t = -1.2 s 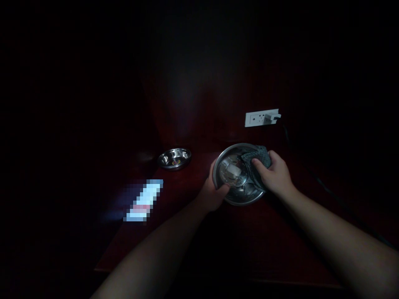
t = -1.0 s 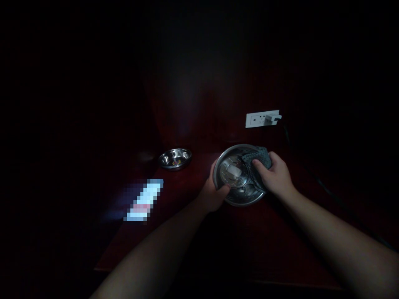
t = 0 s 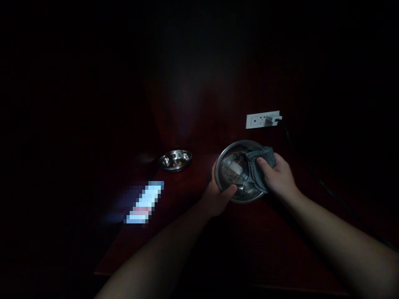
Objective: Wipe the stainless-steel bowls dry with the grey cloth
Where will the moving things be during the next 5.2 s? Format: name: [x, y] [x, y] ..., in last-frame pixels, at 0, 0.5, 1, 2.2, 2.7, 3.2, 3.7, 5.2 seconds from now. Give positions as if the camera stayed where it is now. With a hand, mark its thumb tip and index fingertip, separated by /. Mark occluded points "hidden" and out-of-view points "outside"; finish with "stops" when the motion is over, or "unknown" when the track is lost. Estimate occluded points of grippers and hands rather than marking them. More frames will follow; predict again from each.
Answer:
left hand: [238, 186]/[221, 159] [236, 186]/[224, 163] [238, 191]/[226, 157] [239, 189]/[217, 157] [229, 182]/[222, 162] [237, 191]/[225, 161] [235, 188]/[222, 157] [239, 192]/[225, 156]

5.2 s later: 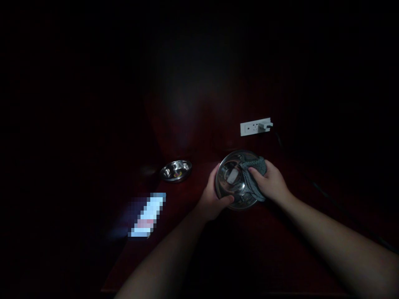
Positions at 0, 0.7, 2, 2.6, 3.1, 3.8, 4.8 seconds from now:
left hand: [237, 199]/[222, 165] [238, 203]/[220, 164] [234, 196]/[218, 166] [226, 188]/[218, 169] [228, 188]/[215, 164] [233, 191]/[216, 165] [234, 193]/[217, 165]

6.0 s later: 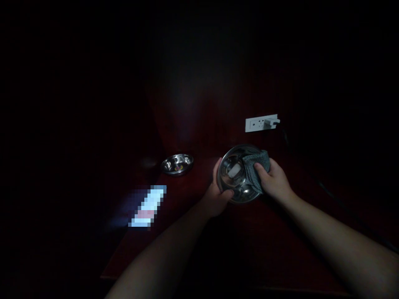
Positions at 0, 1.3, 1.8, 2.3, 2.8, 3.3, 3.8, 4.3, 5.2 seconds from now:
left hand: [238, 192]/[221, 160] [240, 193]/[219, 161] [239, 197]/[225, 165] [235, 194]/[228, 173] [236, 196]/[226, 166] [239, 196]/[224, 163] [237, 191]/[222, 164] [235, 190]/[220, 164] [237, 192]/[223, 160]

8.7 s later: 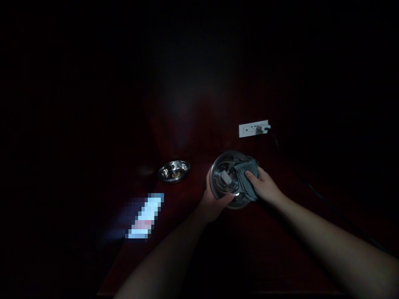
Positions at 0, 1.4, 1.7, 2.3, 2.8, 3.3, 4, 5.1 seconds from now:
large stainless-steel bowl: [233, 179] [238, 194] [239, 195] [235, 188] [235, 185] [235, 187] [236, 189] [238, 189]
left hand: [235, 196]/[216, 167] [228, 197]/[227, 179] [226, 191]/[228, 184] [229, 192]/[220, 171] [233, 194]/[217, 169] [230, 195]/[220, 173] stops

